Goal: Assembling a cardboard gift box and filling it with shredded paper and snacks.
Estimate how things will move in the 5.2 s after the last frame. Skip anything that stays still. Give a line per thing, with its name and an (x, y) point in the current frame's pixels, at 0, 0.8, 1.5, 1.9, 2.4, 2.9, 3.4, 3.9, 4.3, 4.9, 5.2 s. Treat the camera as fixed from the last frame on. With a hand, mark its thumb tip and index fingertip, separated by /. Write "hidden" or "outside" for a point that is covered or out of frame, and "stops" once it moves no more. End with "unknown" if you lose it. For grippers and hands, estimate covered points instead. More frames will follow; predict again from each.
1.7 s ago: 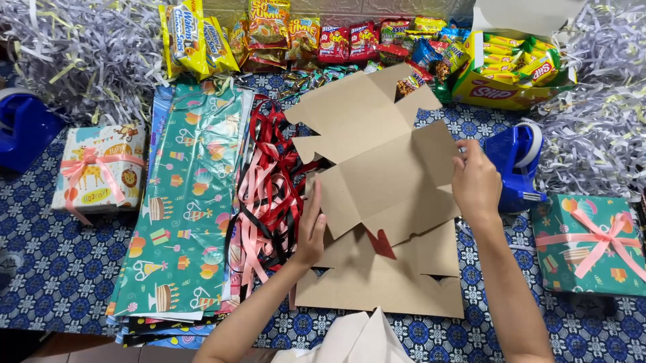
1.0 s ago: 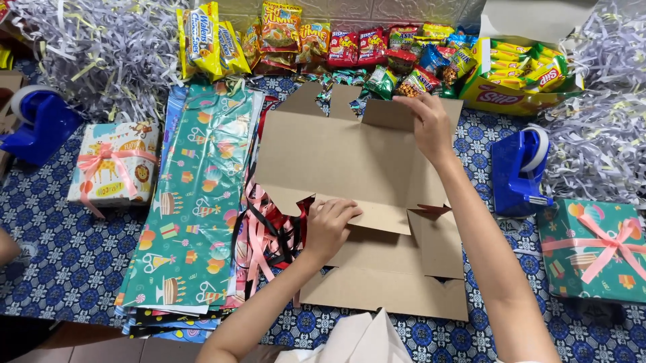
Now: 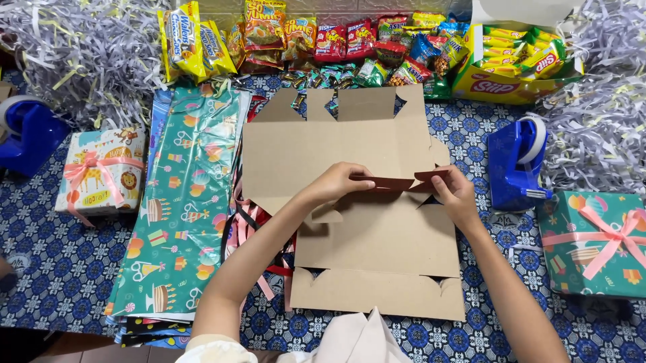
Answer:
left hand: (371, 187)/(374, 186) (382, 173)/(381, 181) (380, 170)/(379, 176) (383, 172)/(380, 179) (383, 174)/(380, 180) (380, 169)/(377, 179) (383, 171)/(382, 180) (383, 174)/(379, 183) (386, 177)/(381, 183) (383, 188)/(381, 180) (383, 188)/(382, 182)
right hand: (433, 176)/(431, 175) (424, 172)/(426, 175) (420, 177)/(422, 177) (406, 176)/(407, 173) (410, 169)/(412, 169) (400, 172)/(398, 169) (400, 175)/(399, 168) (398, 177)/(399, 176) (399, 176)/(399, 174) (394, 183)/(394, 179) (397, 177)/(393, 166)

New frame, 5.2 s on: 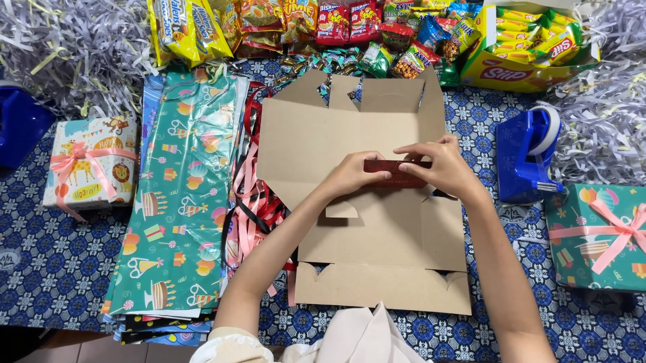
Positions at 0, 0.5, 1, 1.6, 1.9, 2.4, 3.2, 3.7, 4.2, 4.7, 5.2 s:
kraft and red cardboard gift box: (356, 137) (357, 137) (356, 139) (358, 133) (363, 128) (371, 116) (361, 132) (359, 132) (360, 129) (384, 125) (388, 128)
left hand: (388, 178)/(387, 171) (379, 180)/(376, 160) (320, 212)/(332, 193) (340, 165)/(347, 173) (358, 155)/(366, 154) (389, 159)/(407, 139) (356, 231)/(344, 208) (344, 205)/(320, 185) (355, 210)/(335, 182) (361, 177)/(352, 162) (351, 183)/(352, 183)
right hand: (403, 167)/(399, 155) (398, 168)/(402, 163) (396, 167)/(400, 163) (393, 166)/(397, 162) (392, 167)/(391, 154) (394, 163)/(393, 160) (381, 164)/(382, 160) (381, 164)/(383, 162) (381, 164)/(384, 161) (383, 168)/(386, 161) (399, 170)/(393, 159)

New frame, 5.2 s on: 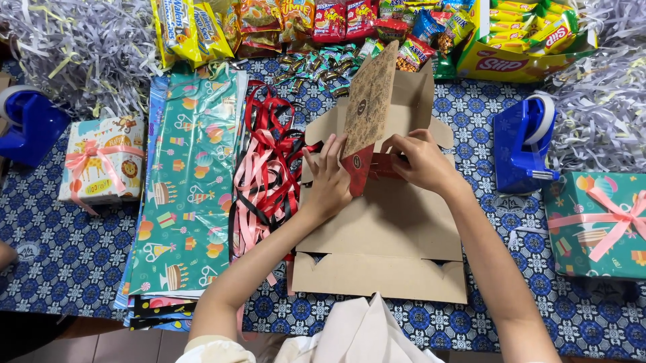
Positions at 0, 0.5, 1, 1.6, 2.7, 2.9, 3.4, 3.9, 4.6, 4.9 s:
kraft and red cardboard gift box: (384, 119) (382, 119) (382, 119) (391, 121) (385, 115) (376, 117) (386, 150) (387, 139) (407, 142) (410, 123)
left hand: (348, 174)/(349, 175) (362, 157)/(352, 145) (360, 153)/(347, 133) (343, 159)/(360, 130) (384, 178)/(345, 138) (357, 172)/(337, 150) (334, 139)/(332, 159) (344, 107)/(334, 125) (334, 87)/(360, 86) (318, 121)/(320, 105)
right hand: (395, 161)/(389, 150) (394, 159)/(389, 155) (393, 159)/(388, 155) (390, 160)/(395, 154) (372, 169)/(369, 153) (367, 185)/(360, 169) (354, 221)/(344, 184) (432, 122)/(488, 86) (489, 109)/(483, 100) (486, 107)/(481, 102)

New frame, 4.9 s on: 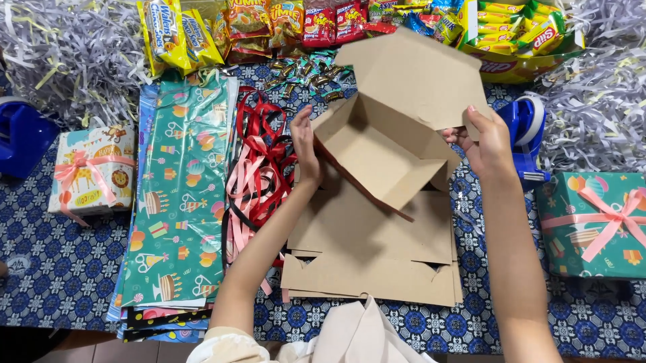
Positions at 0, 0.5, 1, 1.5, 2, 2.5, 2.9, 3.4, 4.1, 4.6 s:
kraft and red cardboard gift box: (399, 126) (399, 117) (398, 118) (418, 118) (413, 120) (409, 122) (407, 120) stops
left hand: (308, 125)/(310, 110) (337, 140)/(333, 111) (339, 133)/(323, 101) (340, 149)/(351, 129) (389, 165)/(373, 155) (368, 154)/(366, 156) stops
right hand: (473, 109)/(468, 103) (467, 131)/(545, 76) (426, 175)/(408, 165) (404, 167)/(393, 166) (404, 173)/(396, 164) (413, 200)/(406, 154) (426, 188)/(412, 172) (403, 159)/(404, 157) (395, 156)/(393, 154) (387, 159)/(385, 157)

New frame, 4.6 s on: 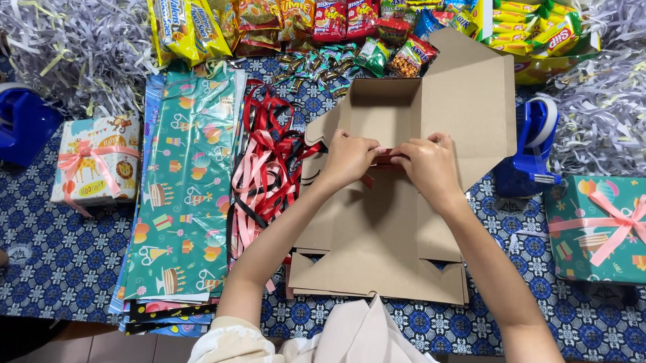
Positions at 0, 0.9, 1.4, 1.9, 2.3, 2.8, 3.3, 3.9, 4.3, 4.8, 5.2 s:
kraft and red cardboard gift box: (416, 119) (421, 119) (421, 125) (422, 122) (420, 122) (420, 122) (419, 122) (404, 122) (387, 148) (381, 142) (385, 140)
left hand: (379, 149)/(377, 159) (345, 162)/(360, 164) (388, 172)/(378, 165) (381, 151)/(368, 152) (389, 163)/(378, 161) (390, 173)/(381, 167) (386, 171)/(386, 163) (360, 139)/(365, 134) (347, 131)/(349, 118) (342, 146)/(339, 146) (346, 155)/(347, 124)
right hand: (397, 160)/(396, 157) (399, 158)/(401, 155) (411, 166)/(413, 163) (412, 160)/(415, 158) (408, 167)/(412, 165) (404, 167)/(406, 165) (407, 169)/(406, 161) (425, 168)/(422, 167) (433, 165)/(432, 169) (431, 169)/(426, 172) (406, 143)/(402, 119)

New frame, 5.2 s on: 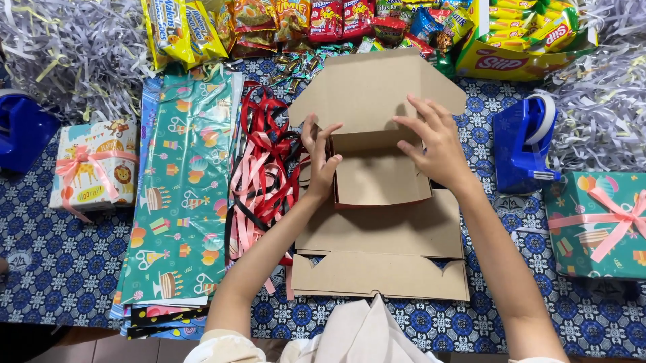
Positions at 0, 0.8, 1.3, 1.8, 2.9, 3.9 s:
kraft and red cardboard gift box: (378, 139) (379, 160) (382, 148) (383, 147) (386, 145) (368, 156)
bunch of lavender shredded paper: hidden hidden hidden (603, 112) outside (410, 128)
left hand: (341, 154)/(341, 124) (343, 163)/(350, 134) (345, 161)/(351, 129) (347, 161)/(351, 128) (340, 156)/(334, 131) (389, 160)/(373, 134)
right hand: (399, 142)/(395, 118) (401, 158)/(399, 131) (481, 137)/(490, 86) (568, 148)/(558, 105) outside (378, 189)/(380, 162)

